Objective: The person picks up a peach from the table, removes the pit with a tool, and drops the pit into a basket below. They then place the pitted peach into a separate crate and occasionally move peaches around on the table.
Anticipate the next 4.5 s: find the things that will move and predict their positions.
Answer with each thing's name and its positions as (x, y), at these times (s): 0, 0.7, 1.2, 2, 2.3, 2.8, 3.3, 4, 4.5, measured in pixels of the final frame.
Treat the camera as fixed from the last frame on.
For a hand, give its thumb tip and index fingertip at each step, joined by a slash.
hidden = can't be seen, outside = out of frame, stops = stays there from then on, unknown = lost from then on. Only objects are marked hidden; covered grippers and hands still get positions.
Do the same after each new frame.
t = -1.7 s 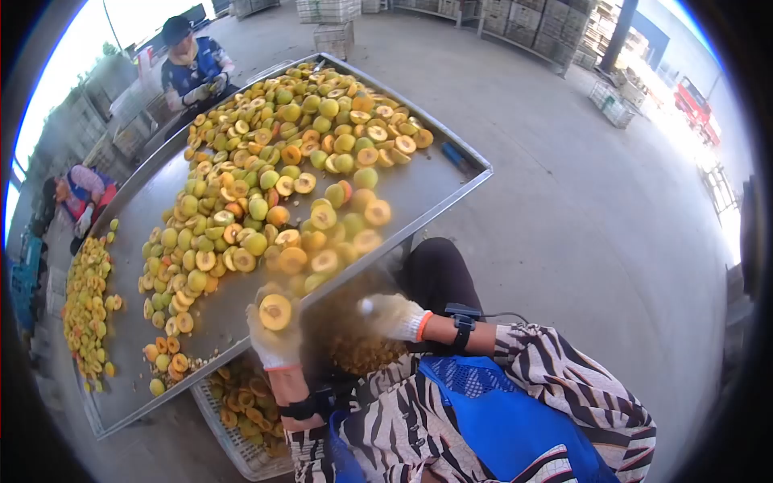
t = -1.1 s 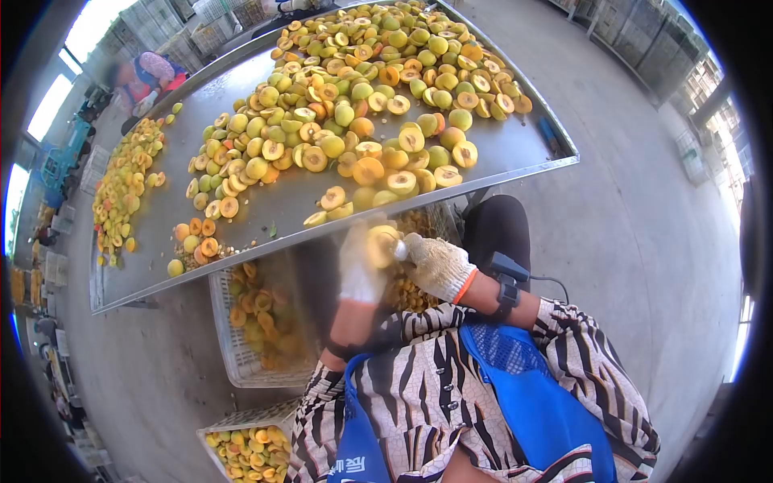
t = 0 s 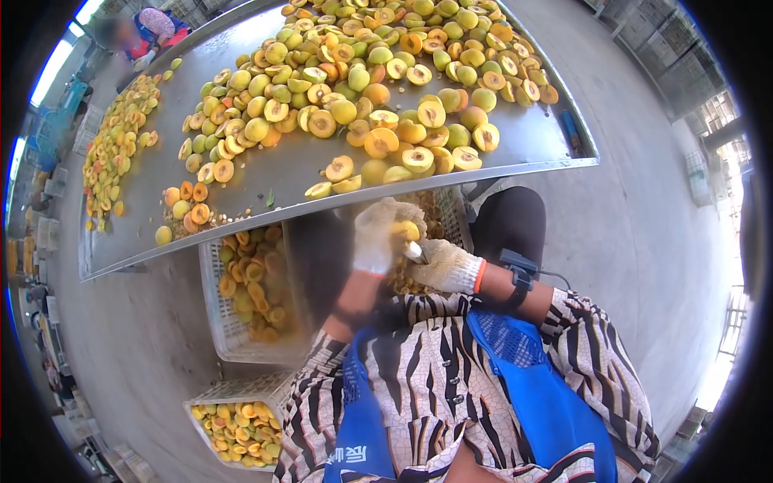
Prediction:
metal pitting tool: (413, 250) (413, 247) (413, 249) (411, 250) (406, 247) (413, 257) (428, 228) (421, 227) (395, 235)
yellow peach half: (405, 232) (404, 227) (407, 227) (401, 228) (399, 223) (405, 238) (294, 236) hidden hidden
yellow peach half: (318, 190) (318, 190) (318, 190) (318, 190) (318, 190) (318, 190) (318, 190) (309, 175) (367, 224)
left hand: (389, 202)/(405, 209) (392, 205)/(403, 206) (400, 204)/(406, 201) (379, 200)/(398, 203) (380, 201)/(392, 203) (404, 215)/(413, 219) (278, 215)/(281, 212) (316, 168)/(309, 165) (341, 198)/(360, 195)
right hand: (405, 272)/(411, 268) (407, 265)/(411, 259) (404, 266)/(402, 264) (411, 265)/(410, 260) (401, 272)/(400, 276) (419, 292)/(414, 287) (420, 257)/(425, 252) (408, 245)/(411, 246) (392, 254)/(401, 238)

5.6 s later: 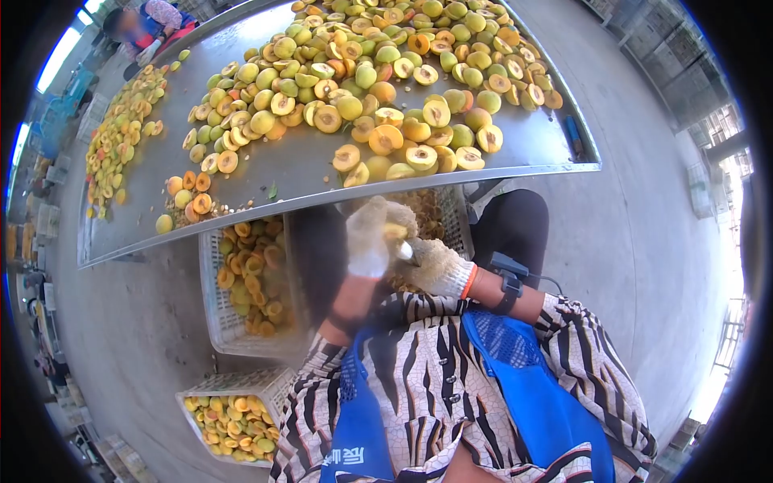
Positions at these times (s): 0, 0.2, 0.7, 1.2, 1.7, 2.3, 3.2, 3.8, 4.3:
metal pitting tool: (405, 250) (405, 252) (414, 254) (424, 207) (429, 213) (398, 226) (407, 241) (403, 242) (404, 258)
yellow peach half: (345, 157) (345, 157) (345, 157) (345, 157) (345, 156) (377, 210) (393, 221) (393, 223) (390, 241)
left hand: (376, 198)/(399, 208) (378, 199)/(401, 211) (376, 198)/(404, 209) (279, 182)/(260, 174) (350, 148)/(340, 144) (356, 192)/(368, 184) (373, 198)/(388, 199) (379, 199)/(394, 204) (383, 217)/(396, 222)
right hand: (397, 269)/(397, 257) (394, 277)/(400, 276) (417, 273)/(408, 275) (411, 226)/(415, 229) (414, 227)/(417, 225) (399, 238)/(402, 233) (400, 262)/(397, 252) (401, 258)/(392, 252) (398, 286)/(396, 285)

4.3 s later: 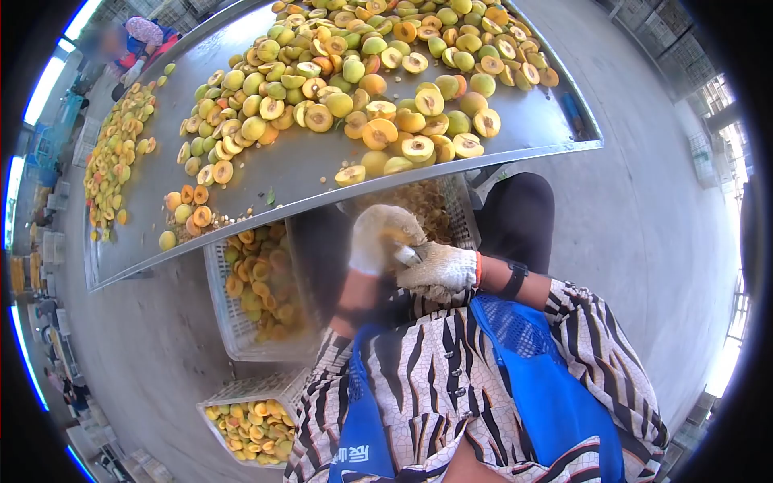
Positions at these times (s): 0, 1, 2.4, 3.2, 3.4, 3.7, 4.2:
metal pitting tool: (407, 255) (424, 208) (403, 235) (406, 239) stops
yellow peach half: (350, 175) (356, 166) (386, 224) stops
left hand: (383, 214)/(397, 219) (360, 164)/(347, 162) (354, 197)/(380, 202) (362, 200)/(387, 208) stops
right hand: (403, 285)/(401, 283) (416, 222)/(425, 213) (412, 255)/(410, 244) (416, 253)/(409, 243) (416, 256)/(409, 247) (410, 255)/(402, 247) (392, 261)/(391, 255)

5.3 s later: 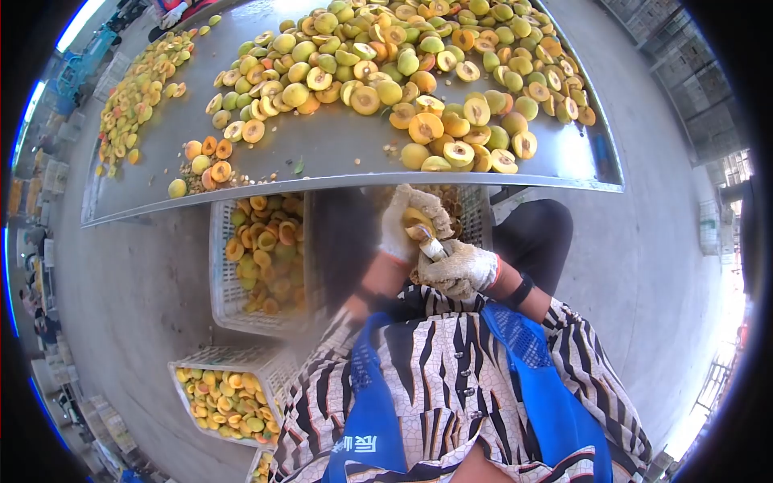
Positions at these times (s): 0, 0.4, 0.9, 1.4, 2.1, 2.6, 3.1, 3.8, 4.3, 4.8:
metal pitting tool: (431, 248) (445, 225) (465, 210) (455, 219) (427, 216) (432, 233) (439, 237) (442, 242) (434, 248) (443, 248)
yellow peach half: (418, 223) (294, 195) hidden hidden hidden hidden hidden hidden hidden hidden
yellow peach half: (414, 156) (414, 156) (416, 151) (392, 140) (408, 200) (419, 213) (422, 220) (434, 223) stops
left hand: (399, 187)/(429, 203) (299, 179)/(287, 172) (414, 150)/(402, 136) (396, 147)/(386, 125) (391, 179)/(408, 173) (409, 192)/(416, 193) (416, 194)/(424, 197) (434, 202)/(440, 203) (430, 197)/(448, 215) (429, 196)/(437, 197)
right hand: (425, 260)/(419, 265) (433, 245)/(437, 243) (453, 221)/(457, 219) (444, 229)/(448, 222) (420, 238)/(431, 223) (426, 252)/(428, 236) (442, 249)/(434, 240) (442, 263)/(437, 252) (428, 269)/(431, 275) (442, 248)/(442, 271)

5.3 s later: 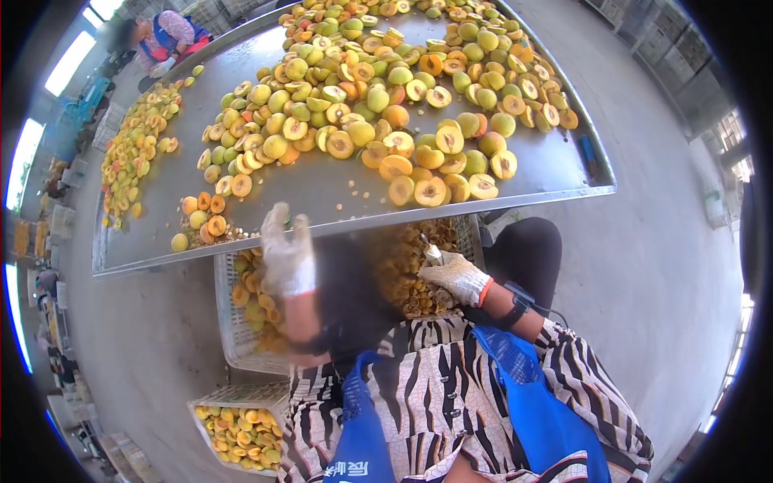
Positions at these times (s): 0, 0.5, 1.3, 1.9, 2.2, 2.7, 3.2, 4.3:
metal pitting tool: (431, 251) (439, 260) (406, 249) (416, 260) (414, 281) (435, 244) (421, 263) (414, 280)
orange peach half: (395, 168) (396, 148) (375, 237) (400, 245) (401, 247) (417, 251) (403, 250) (410, 259)
left hand: (299, 214)/(284, 203) (406, 169)/(384, 141) (353, 222)/(363, 210) (374, 228)/(390, 221) (379, 226)/(393, 222) (402, 230)/(418, 222) (392, 233)/(407, 226) (398, 241)/(418, 243)
right hand: (420, 273)/(425, 273) (432, 288)/(427, 284) (394, 269)/(397, 254) (411, 277)/(414, 269) (411, 297)/(406, 289) (425, 255)/(429, 244) (415, 273)/(411, 266) (407, 300)/(414, 308)

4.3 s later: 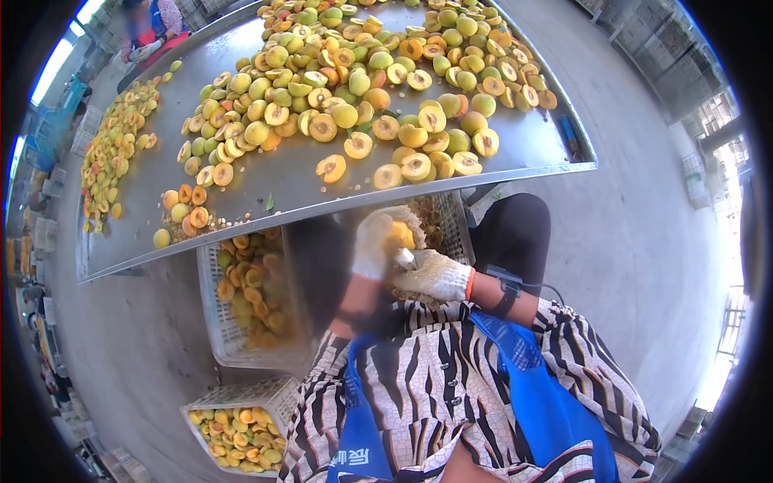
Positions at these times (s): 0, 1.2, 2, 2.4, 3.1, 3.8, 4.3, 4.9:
metal pitting tool: (405, 257) (426, 222) (394, 230) (394, 240) (402, 259) (430, 225) (422, 221) (418, 221)
orange-yellow peach half: (331, 168) (331, 168) (369, 215) (377, 221) (400, 239) (323, 230) hidden hidden
yellow peach half: (358, 145) (358, 145) (358, 145) (358, 145) (358, 145) (358, 145) (359, 143) (374, 196)
left hand: (387, 216)/(407, 217) (329, 165)/(306, 150) (340, 189)/(367, 189) (345, 197)/(371, 197) (375, 202)/(398, 207) (290, 205)/(312, 206) (358, 142)/(339, 129) (358, 180)/(371, 175)
right hand: (398, 278)/(405, 286) (410, 240)/(412, 238) (387, 247)/(397, 237) (392, 254)/(393, 247) (395, 285)/(392, 282) (423, 243)/(416, 244) (416, 239)/(417, 247) (407, 240)/(413, 233)

